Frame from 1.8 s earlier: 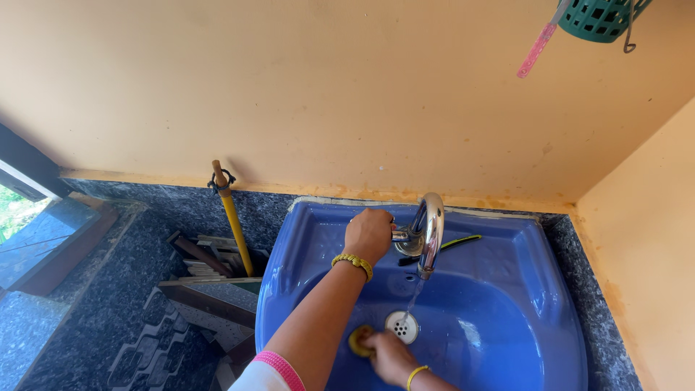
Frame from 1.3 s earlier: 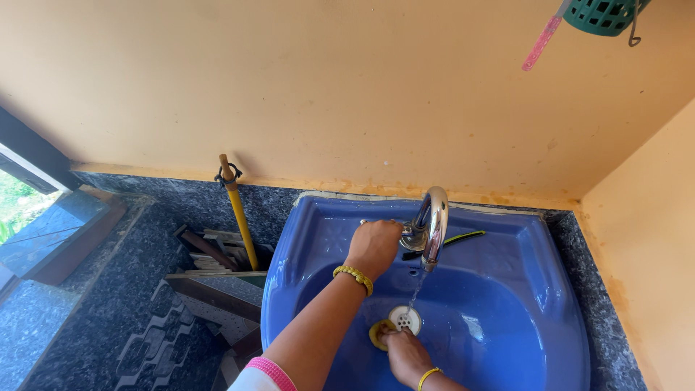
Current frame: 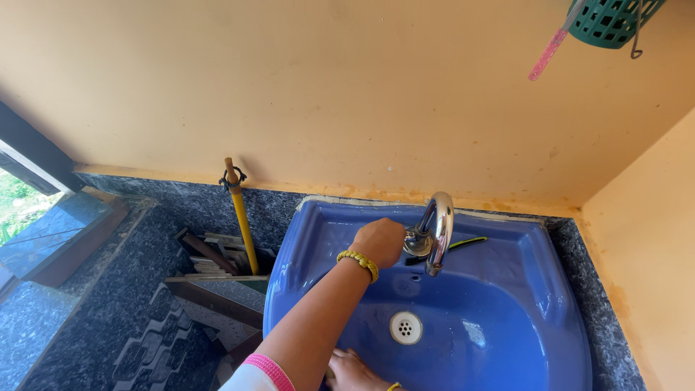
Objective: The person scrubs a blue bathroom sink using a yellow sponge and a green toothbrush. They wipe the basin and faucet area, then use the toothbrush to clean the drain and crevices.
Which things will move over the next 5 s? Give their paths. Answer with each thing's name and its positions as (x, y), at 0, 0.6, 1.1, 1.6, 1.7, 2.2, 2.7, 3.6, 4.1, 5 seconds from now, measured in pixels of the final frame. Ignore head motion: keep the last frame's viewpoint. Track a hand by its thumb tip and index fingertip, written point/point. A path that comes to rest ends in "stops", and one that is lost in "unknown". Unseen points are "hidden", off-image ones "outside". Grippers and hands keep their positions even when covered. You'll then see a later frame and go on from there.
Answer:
yellow sponge: hidden hidden (381, 324) (433, 324) (437, 321) (431, 334) (423, 352) (446, 280) (422, 284) (379, 272)
right hand: (328, 377)/(315, 345) (366, 333)/(357, 317) (390, 346)/(380, 331) (437, 337)/(430, 334) (439, 340)/(434, 333) (436, 344)/(435, 345) (425, 356)/(426, 361) (448, 303)/(444, 294) (428, 300)/(421, 292) (384, 293)/(378, 283)

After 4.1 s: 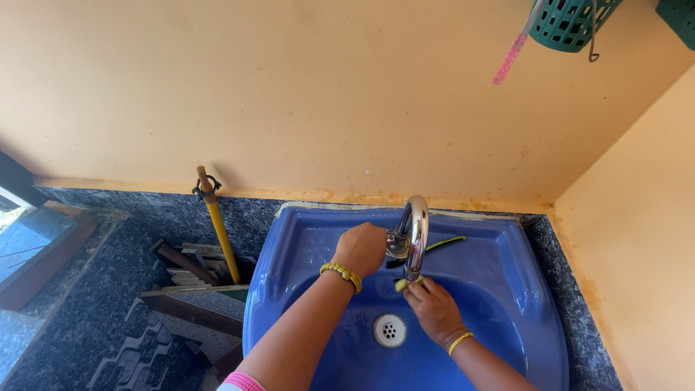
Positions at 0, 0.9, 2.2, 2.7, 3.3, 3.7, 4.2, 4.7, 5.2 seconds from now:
yellow sponge: (406, 283) (363, 274) (442, 268) (452, 261) (466, 243) (451, 238) (430, 242) hidden hidden
green and black toothbrush: (430, 248) (430, 248) (430, 248) (430, 248) (433, 276) (401, 361) stops
right hand: (412, 299)/(406, 291) (369, 294)/(363, 284) (445, 283)/(439, 262) (463, 272)/(456, 256) (469, 256)/(464, 240) (453, 248)/(448, 236) (436, 251)/(425, 244) (425, 259)/(420, 254) (423, 261)/(419, 257)

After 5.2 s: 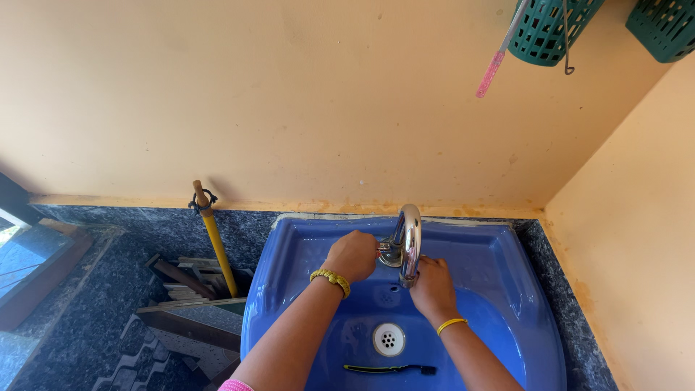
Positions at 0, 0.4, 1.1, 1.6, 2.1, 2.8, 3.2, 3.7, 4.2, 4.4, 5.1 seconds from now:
yellow sponge: hidden hidden (394, 275) (381, 264) (368, 263) (366, 259) (365, 256) (365, 259) (361, 261) (357, 252) (352, 257)
left hand: (375, 255)/(373, 255) (374, 255)/(375, 254) (377, 251)/(375, 254) (375, 280)/(376, 262) (372, 272)/(372, 256) (374, 273)/(372, 254) (360, 272)/(373, 254) (360, 276)/(373, 254) (361, 274)/(366, 251) (358, 265)/(360, 244) (350, 271)/(355, 250)
right hand: (415, 271)/(411, 267) (415, 273)/(409, 267) (404, 286)/(398, 275) (383, 279)/(392, 269) (411, 294)/(412, 269) (416, 298)/(414, 271) stops

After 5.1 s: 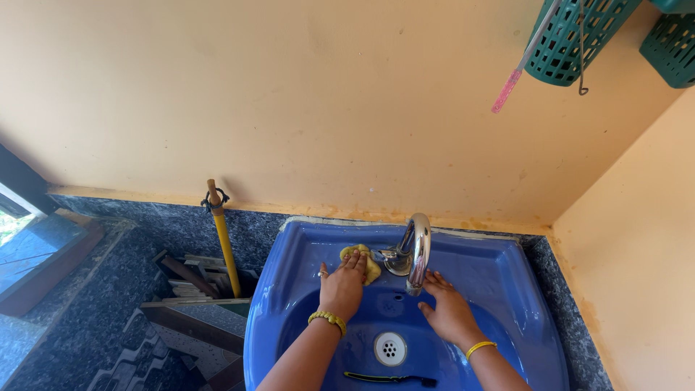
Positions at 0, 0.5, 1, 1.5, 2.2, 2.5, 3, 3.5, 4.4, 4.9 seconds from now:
yellow sponge: (359, 262) (347, 261) (331, 262) (323, 254) (317, 258) (317, 252) (319, 254) (316, 271) (317, 274) (346, 275)
left hand: (356, 275)/(362, 254) (347, 273)/(348, 251) (330, 275)/(332, 251) (321, 266)/(322, 243) (317, 271)/(314, 248) (323, 265)/(316, 240) (324, 267)/(315, 243) (327, 285)/(313, 265) (322, 292)/(316, 263) (347, 294)/(349, 266)

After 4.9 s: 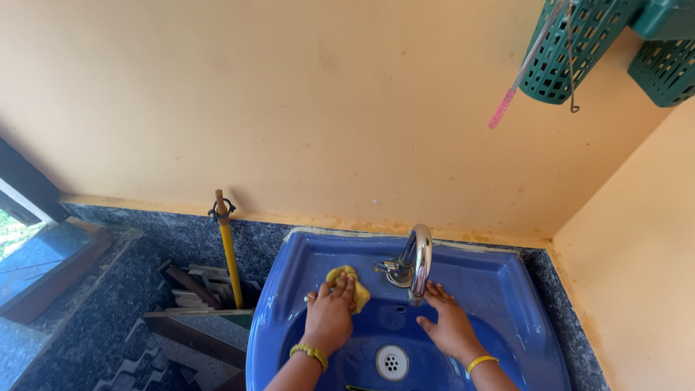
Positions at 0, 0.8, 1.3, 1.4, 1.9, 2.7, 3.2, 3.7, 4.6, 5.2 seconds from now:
yellow sponge: (347, 286) (374, 281) (379, 288) (379, 287) (374, 278) (369, 287) (354, 277) (343, 280) (334, 287) (330, 288)
left hand: (348, 304)/(350, 276) (373, 298)/(377, 268) (374, 309)/(381, 276) (376, 304)/(382, 273) (373, 299)/(374, 269) (373, 309)/(369, 276) (358, 292)/(350, 264) (338, 296)/(341, 269) (329, 303)/(332, 276) (327, 306)/(330, 276)

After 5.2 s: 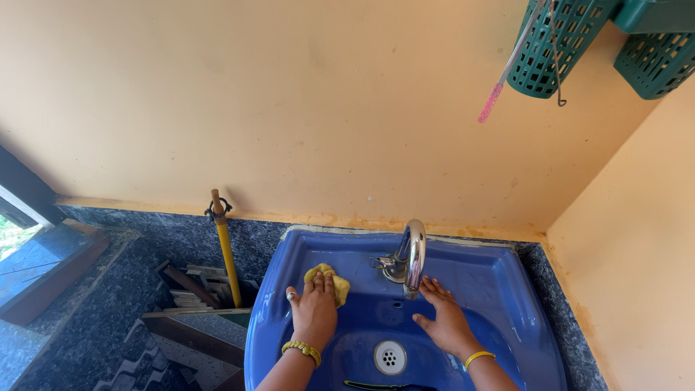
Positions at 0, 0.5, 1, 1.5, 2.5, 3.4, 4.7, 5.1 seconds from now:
yellow sponge: (327, 283) (322, 289) (318, 291) (285, 268) (284, 270) (297, 243) (289, 267) (298, 244)
left hand: (324, 301)/(327, 272) (322, 303)/(319, 277) (315, 307)/(313, 286) (294, 274)/(283, 269) (280, 277)/(279, 272) (292, 246)/(291, 247) (288, 279)/(288, 259) (302, 255)/(298, 239)

